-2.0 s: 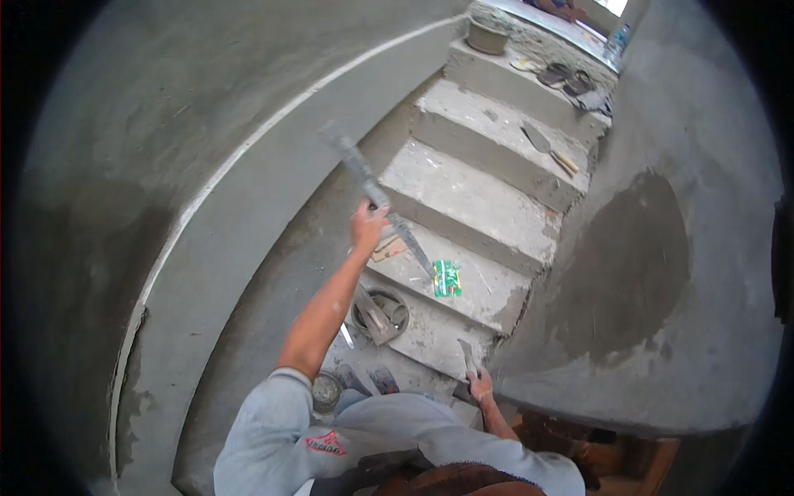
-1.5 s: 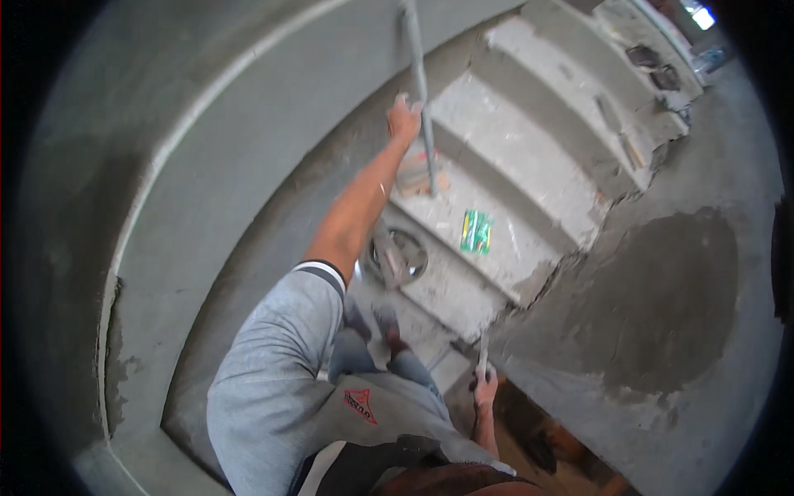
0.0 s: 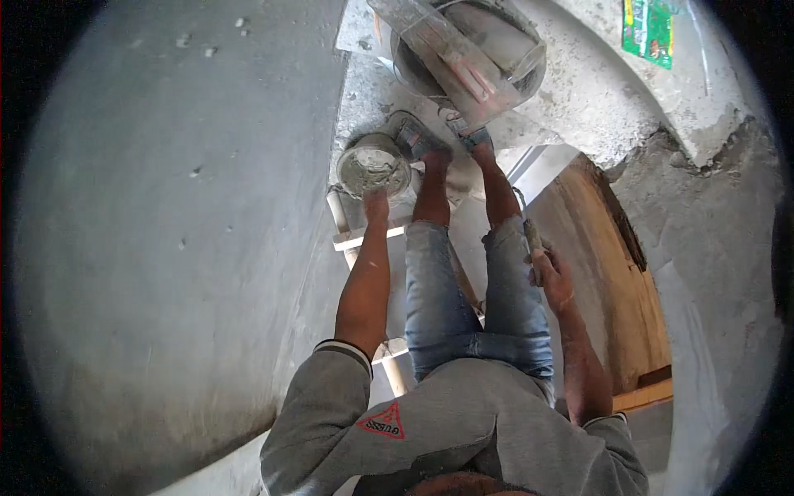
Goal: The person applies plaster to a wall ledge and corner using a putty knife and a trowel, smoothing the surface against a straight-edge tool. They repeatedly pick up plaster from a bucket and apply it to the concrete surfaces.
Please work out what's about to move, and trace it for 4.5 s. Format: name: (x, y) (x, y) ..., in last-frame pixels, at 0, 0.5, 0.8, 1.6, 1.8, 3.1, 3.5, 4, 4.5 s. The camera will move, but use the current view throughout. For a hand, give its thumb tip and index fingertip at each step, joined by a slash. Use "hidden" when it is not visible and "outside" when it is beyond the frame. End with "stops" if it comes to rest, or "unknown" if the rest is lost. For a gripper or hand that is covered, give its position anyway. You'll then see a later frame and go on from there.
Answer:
putty knife: (530, 229) (534, 229) (525, 231) (655, 254) (697, 259) (648, 254) (643, 263) (673, 234) (613, 493)
bucket of plaster: (373, 167) (379, 169) (383, 168) (508, 200) (643, 56) hidden hidden hidden hidden
rectangular reddish plastering trowel: (447, 56) (447, 56) (447, 56) (447, 56) (447, 56) (444, 53) (440, 62) (479, 250) outside
left hand: (388, 190)/(384, 188) (418, 172)/(408, 172) (391, 195)/(380, 194) (524, 333)/(536, 204) (729, 120)/(686, 26) (465, 84)/(453, 86) (462, 92)/(441, 66) (484, 297)/(498, 277) outside
right hand: (538, 252)/(535, 244) (538, 249)/(538, 241) (530, 259)/(531, 244) (645, 287)/(636, 267) (684, 289)/(673, 272) (636, 287)/(633, 276) (633, 294)/(629, 288) (655, 277)/(686, 253) (634, 462)/(658, 487)

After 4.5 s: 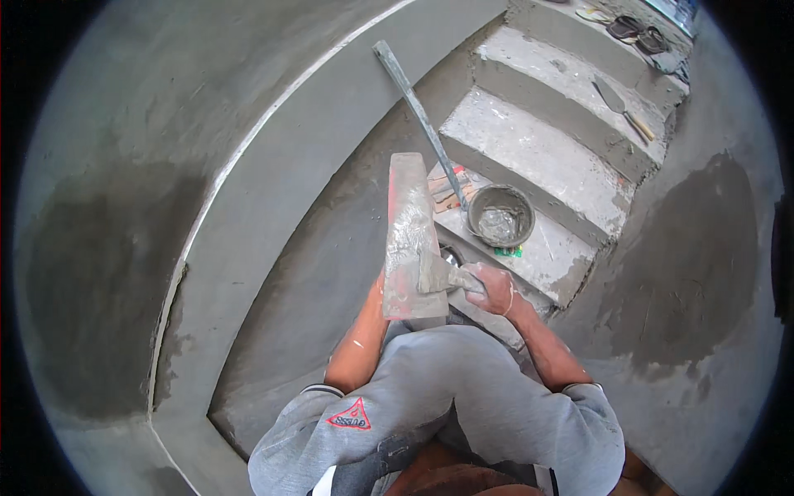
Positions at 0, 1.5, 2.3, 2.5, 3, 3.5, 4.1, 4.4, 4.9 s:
putty knife: (449, 275) (461, 248) (478, 282) (467, 263) (448, 265) (449, 191) (427, 216) (454, 214) (420, 231)
rectangular reddish plastering trowel: (412, 238) (406, 241) (411, 222) (441, 230) (400, 213) (445, 244) (443, 233) (418, 223) (418, 214)
left hand: (411, 245)/(428, 244) (413, 261)/(431, 255) (411, 235)/(425, 226) (435, 243)/(445, 233) (395, 227)/(412, 221) (430, 259)/(437, 247) (411, 260)/(417, 243) (396, 252)/(401, 236) (402, 240)/(415, 229)
right hand: (469, 295)/(465, 267) (488, 258)/(482, 240) (498, 307)/(503, 276) (483, 286)/(493, 254) (471, 283)/(477, 251) (464, 224)/(476, 189) (452, 232)/(459, 205) (474, 228)/(480, 203) (464, 243)/(458, 233)

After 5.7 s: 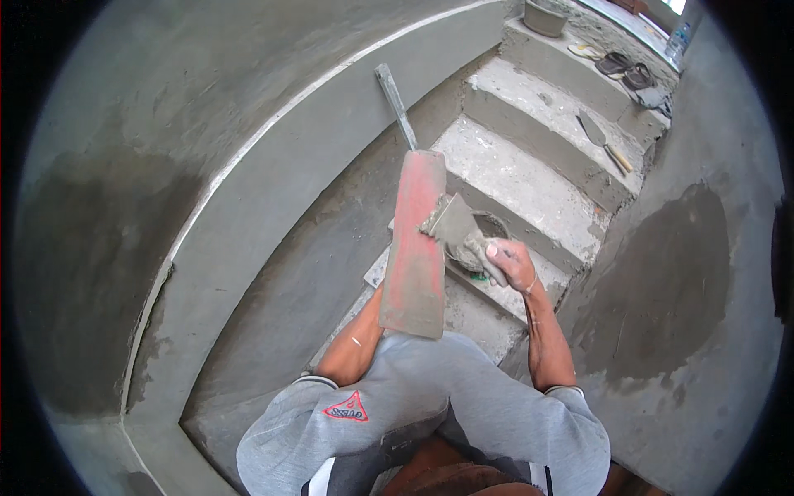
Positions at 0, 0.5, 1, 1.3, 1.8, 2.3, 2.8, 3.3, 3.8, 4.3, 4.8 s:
putty knife: (462, 231) (498, 270) (499, 238) (488, 244) stops
rectangular reddish plastering trowel: (417, 244) (439, 249) (435, 281) (351, 300) (290, 369) (187, 421) (158, 418) (163, 409) (179, 404) (164, 398) (191, 391)
left hand: (415, 250)/(431, 249) (432, 243)/(445, 245) (425, 275)/(432, 279) (347, 308)/(351, 309) (288, 372)/(297, 371) (195, 421)/(200, 421) (165, 418)/(170, 421) (173, 408)/(176, 412) (191, 404)/(193, 408) (175, 397)/(178, 402) (202, 388)/(205, 392)
right hand: (491, 246)/(481, 255) (499, 294)/(506, 271) (496, 259)/(502, 247) (485, 251)/(490, 250) (504, 239)/(508, 239) (466, 283)/(468, 281) (416, 280)/(414, 281) stops

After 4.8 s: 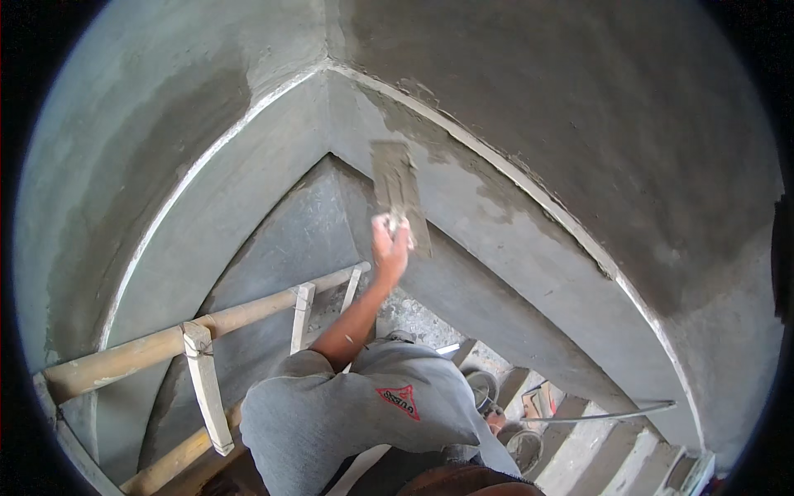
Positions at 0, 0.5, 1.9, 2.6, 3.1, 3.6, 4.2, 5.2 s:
rectangular reddish plastering trowel: (399, 198) (426, 175) (565, 296) (562, 288) (452, 242) (539, 261) (477, 250) (509, 243)
left hand: (408, 222)/(400, 220) (428, 202)/(416, 201) (541, 316)/(535, 295) (536, 311)/(533, 289) (453, 266)/(441, 251) (514, 288)/(507, 266) (461, 270)/(450, 250) (483, 266)/(473, 244)
right hand: (490, 412)/(491, 408) (483, 418)/(483, 412) (473, 421)/(473, 418) (494, 403)/(496, 398) (482, 413)/(483, 409) (499, 391)/(501, 385) (496, 402)/(498, 396) (505, 383)/(507, 378)

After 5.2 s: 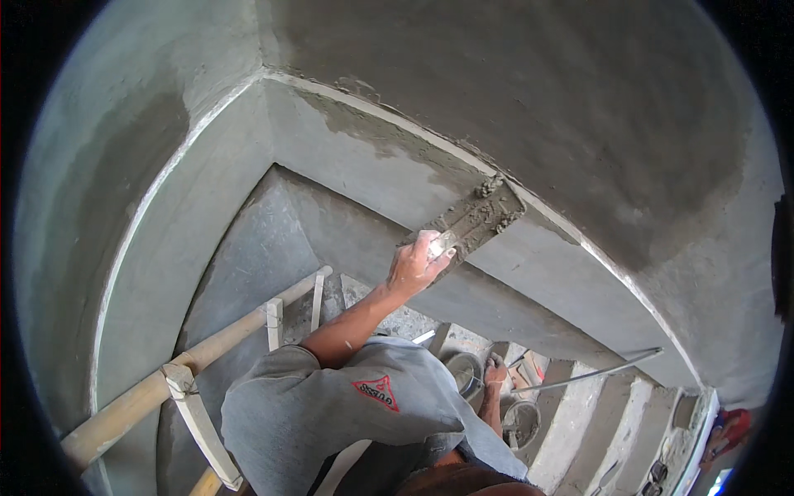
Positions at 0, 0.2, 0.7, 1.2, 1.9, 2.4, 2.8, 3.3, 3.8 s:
rectangular reddish plastering trowel: (469, 226) (439, 201) (411, 211) (385, 191) (366, 183) (418, 193) (337, 174) (304, 164) (363, 188)
left hand: (447, 253)/(433, 233) (424, 230)/(408, 215) (396, 238)/(381, 222) (379, 218)/(365, 206) (368, 211)/(353, 202) (405, 217)/(390, 201) (339, 196)/(324, 189) (307, 180)/(301, 179) (358, 211)/(352, 205)
right hand: (489, 361)/(490, 355) (486, 361)/(488, 354) (485, 368)/(487, 362) (487, 364)/(486, 358) (482, 357)/(483, 351) (489, 342)/(490, 335) (485, 354)/(485, 349) (482, 351)/(482, 345) (460, 338)/(461, 332)

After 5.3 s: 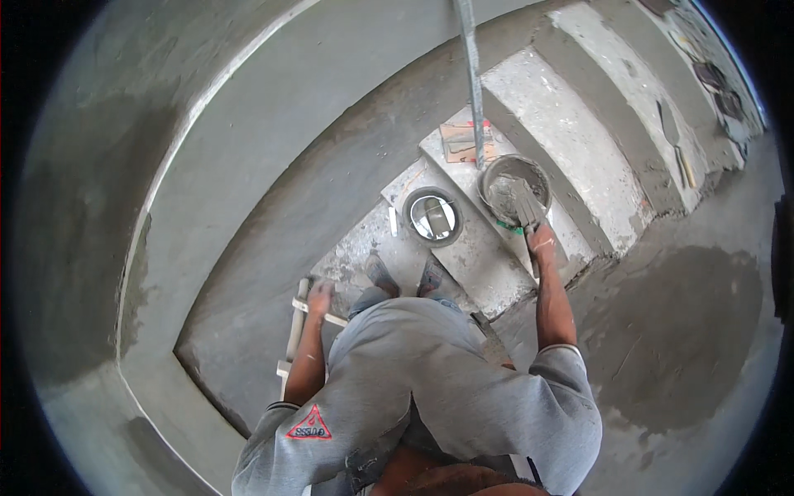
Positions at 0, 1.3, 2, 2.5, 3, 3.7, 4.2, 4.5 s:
putty knife: hidden hidden hidden hidden (527, 185) (501, 155) (150, 279) (116, 358)
rectangular reddish plastering trowel: (533, 217) (511, 201) (520, 201) (520, 201) (520, 201) hidden hidden hidden
left hand: (330, 283)/(329, 282) (308, 309)/(301, 307) (193, 239)/(155, 257) (198, 244)/(159, 261) unknown
right hand: (527, 229)/(535, 231) (524, 206)/(529, 204) (545, 206)/(547, 206) (542, 200)/(543, 202) (535, 190)/(541, 186) (522, 200)/(522, 183) (192, 308)/(174, 269) (138, 351)/(118, 356)

